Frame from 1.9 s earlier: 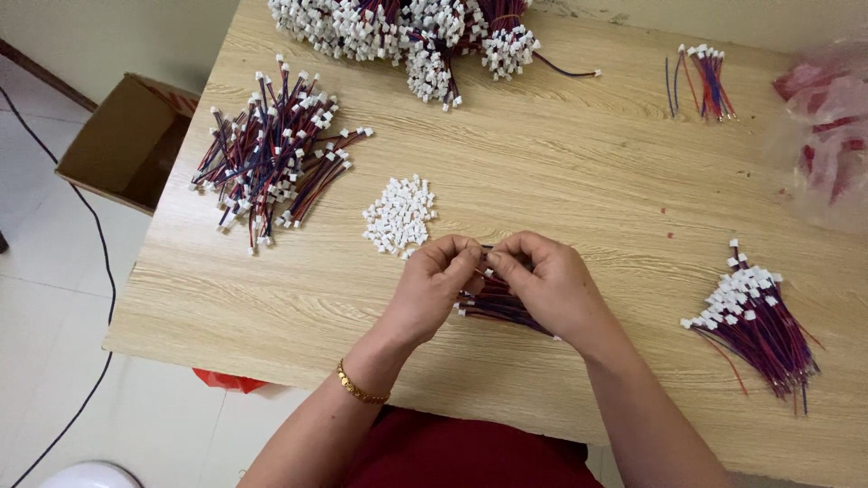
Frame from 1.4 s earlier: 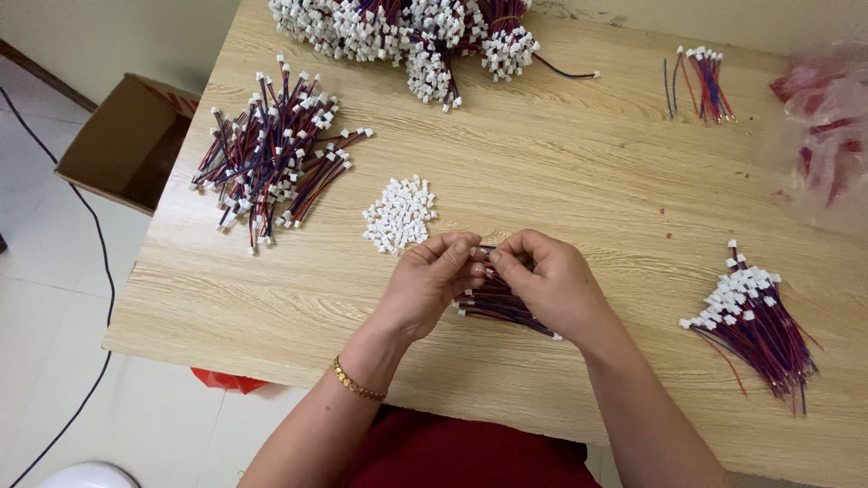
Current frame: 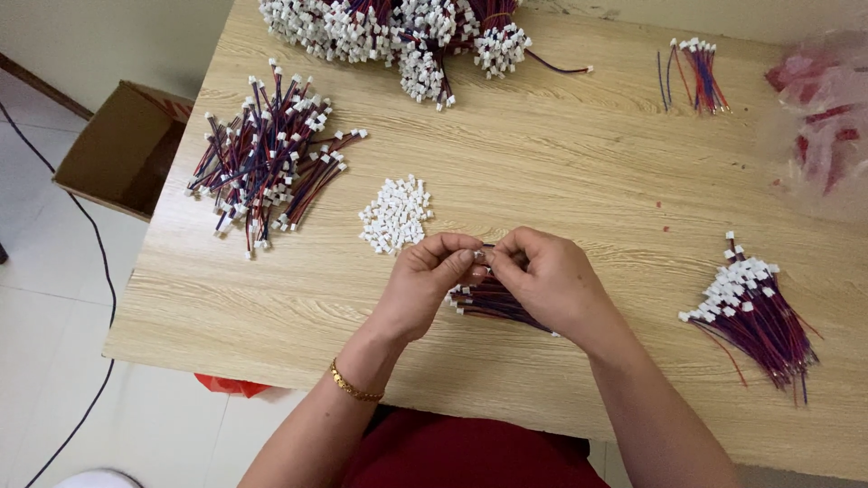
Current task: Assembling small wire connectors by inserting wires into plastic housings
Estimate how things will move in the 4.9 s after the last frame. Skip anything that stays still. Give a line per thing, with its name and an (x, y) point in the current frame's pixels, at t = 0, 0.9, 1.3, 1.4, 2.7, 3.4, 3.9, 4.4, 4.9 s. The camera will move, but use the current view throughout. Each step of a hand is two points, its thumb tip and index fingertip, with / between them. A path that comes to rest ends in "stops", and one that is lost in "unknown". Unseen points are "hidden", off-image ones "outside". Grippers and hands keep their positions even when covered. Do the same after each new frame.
stack of double-ended connector cables: (494, 298) (494, 298) (494, 298) (494, 298) (510, 276) (545, 170) stops
fanned bundle of single-ended cables: (750, 317) (750, 317) (750, 317) (750, 317) (750, 317) (750, 317) (688, 293) (558, 259) (542, 264)
left hand: (471, 252)/(479, 245) (464, 242)/(471, 234) (467, 245)/(474, 238) (467, 245)/(474, 238) (442, 253)/(446, 239) (458, 269)/(463, 255) (524, 315)/(528, 288) (550, 290)/(535, 243) (508, 274)/(534, 261)
right hand: (493, 258)/(498, 260) (481, 248)/(476, 248) (487, 258)/(493, 259) (488, 257)/(496, 260) (480, 312)/(488, 261) (679, 271)/(756, 191) (653, 300)/(726, 285) (525, 329)/(524, 301) (584, 223)/(582, 213)

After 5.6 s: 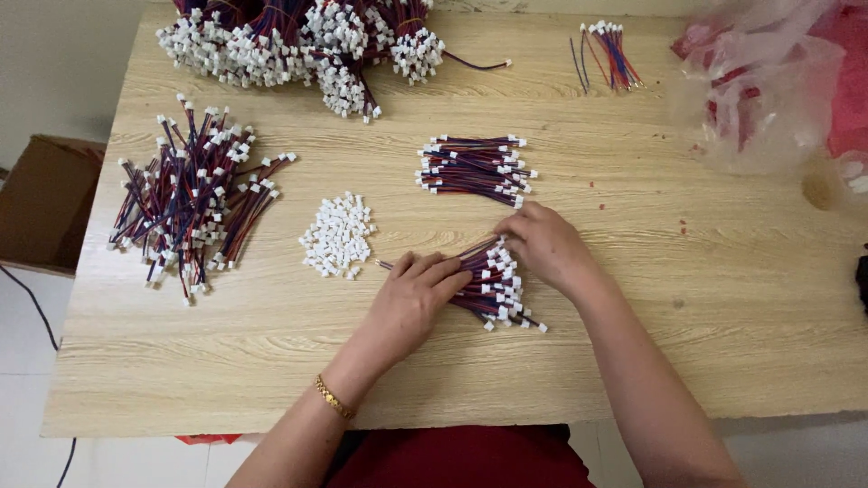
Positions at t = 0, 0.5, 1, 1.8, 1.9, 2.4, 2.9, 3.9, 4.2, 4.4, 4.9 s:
fanned bundle of single-ended cables: (475, 285) (449, 324) (444, 335) stops
red and blue connector cable: (477, 248) (498, 212) (469, 258) (454, 253) (442, 255) (438, 252) (436, 253) (439, 272) stops
left hand: (443, 288)/(472, 279) (413, 337)/(443, 311) (468, 267)/(462, 258) (433, 263)/(433, 261) (431, 264)/(430, 262) (416, 257)/(418, 248) (420, 256)/(422, 255) (350, 232)/(356, 222) (381, 221)/(375, 210) (374, 231)/(372, 230) (392, 248)/(397, 238)
right hand: (508, 248)/(500, 236) (527, 231)/(527, 218) (479, 265)/(471, 255) (450, 253)/(443, 244) (445, 253)/(441, 253) (451, 254)/(450, 256) (445, 252)/(434, 247) (436, 271)/(431, 272) (433, 269)/(435, 272) (446, 265)/(448, 269) (438, 272)/(440, 269)

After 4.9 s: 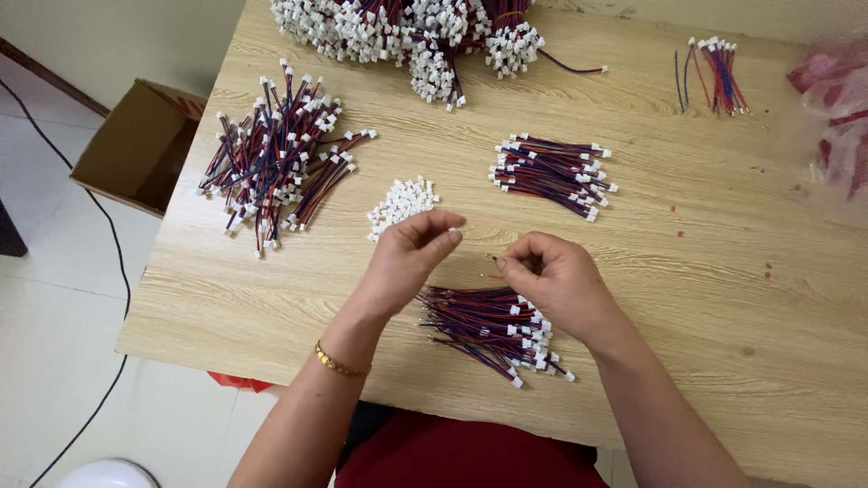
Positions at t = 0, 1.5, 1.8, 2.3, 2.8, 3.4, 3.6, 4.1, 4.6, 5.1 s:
small white plastic housing: (454, 232) (478, 263) (477, 272) (466, 254) (469, 258) (473, 264) stops
left hand: (459, 234)/(464, 225) (471, 259)/(475, 265) (473, 266)/(473, 268) (460, 252)/(468, 245) (463, 258)/(469, 248) (464, 264)/(472, 253) (464, 264)/(472, 254) (465, 266)/(473, 255) (471, 269)/(476, 259) (476, 263)/(480, 254)

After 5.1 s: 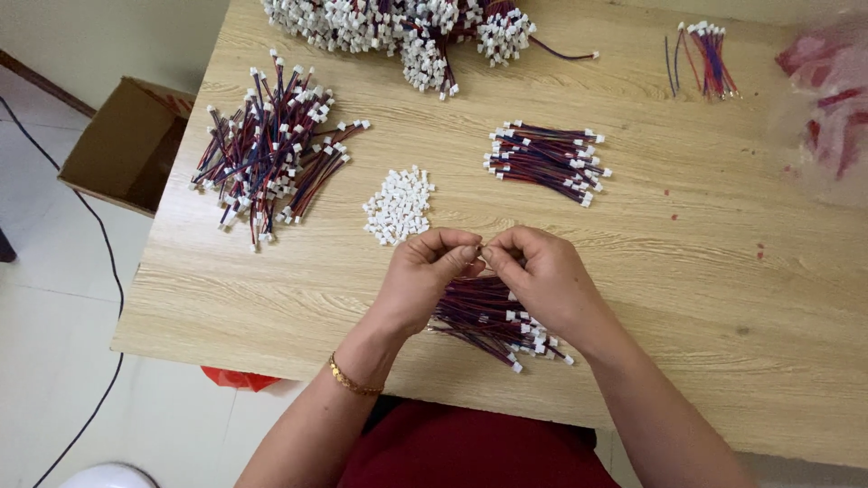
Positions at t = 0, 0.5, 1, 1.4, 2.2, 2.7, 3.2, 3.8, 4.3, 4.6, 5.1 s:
red and blue connector cable: (491, 256) (494, 250) (496, 248) (495, 249) (552, 212) (560, 215) stops
red and blue connector cable: hidden hidden hidden hidden hidden (504, 262) (537, 236) (498, 245) (499, 238) (499, 237) (481, 259)
small white plastic housing: (479, 249) (477, 242) (478, 242) (481, 245) (518, 204) stops
left hand: (475, 251)/(479, 242) (468, 242)/(475, 232) (469, 242)/(476, 232) (474, 245)/(478, 236) (494, 278)/(487, 271) (497, 263)/(495, 251) (481, 236)/(492, 243) (491, 246)/(495, 251) (477, 234)/(481, 233) (482, 234)/(485, 237) (467, 258)/(468, 257)
right hand: (493, 253)/(489, 258) (490, 255)/(493, 254) (494, 246)/(501, 256) (495, 247)/(500, 254) (521, 216)/(539, 206) (520, 264)/(518, 261) (585, 241)/(583, 218) (508, 241)/(502, 242) (511, 248)/(506, 247) (508, 240)/(504, 242) (484, 260)/(484, 257)

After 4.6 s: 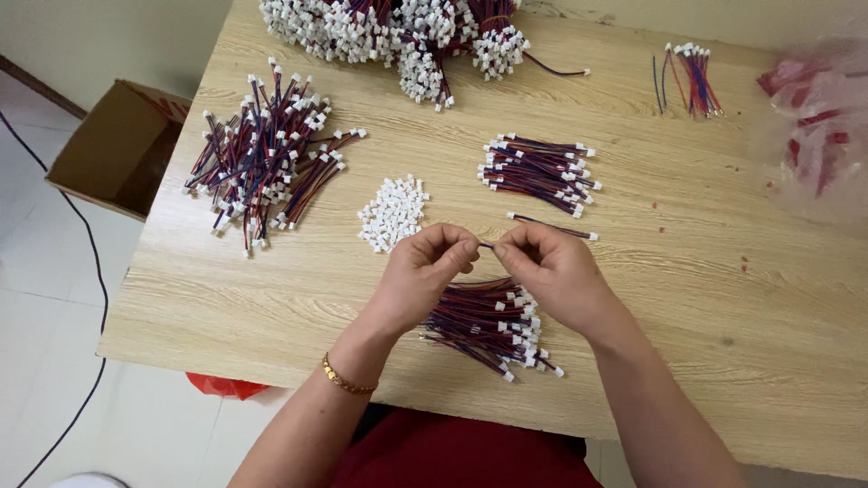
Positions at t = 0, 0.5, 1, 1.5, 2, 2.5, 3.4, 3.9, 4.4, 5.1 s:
red and blue connector cable: (492, 247) (474, 268) (499, 246) (511, 247) (499, 269) (501, 277) (492, 276) (491, 277) (486, 271) (486, 258)
small white plastic housing: hidden hidden hidden hidden (465, 251) (472, 260) (471, 266) (475, 270) (473, 264) (469, 252)
left hand: (476, 243)/(478, 246) (461, 266)/(461, 265) (428, 200)/(424, 195) (460, 218)/(461, 208) (459, 249)/(473, 241) (461, 260)/(467, 252) (458, 266)/(469, 257) (463, 270)/(470, 262) (464, 260)/(470, 255) (458, 249)/(468, 242)
right hand: (501, 250)/(497, 252) (478, 269)/(477, 266) (498, 245)/(496, 248) (505, 247)/(504, 248) (491, 267)/(495, 269) (492, 279)/(496, 280) (489, 277)/(492, 283) (487, 279)/(490, 286) (483, 271)/(483, 274) (484, 267)/(486, 272)

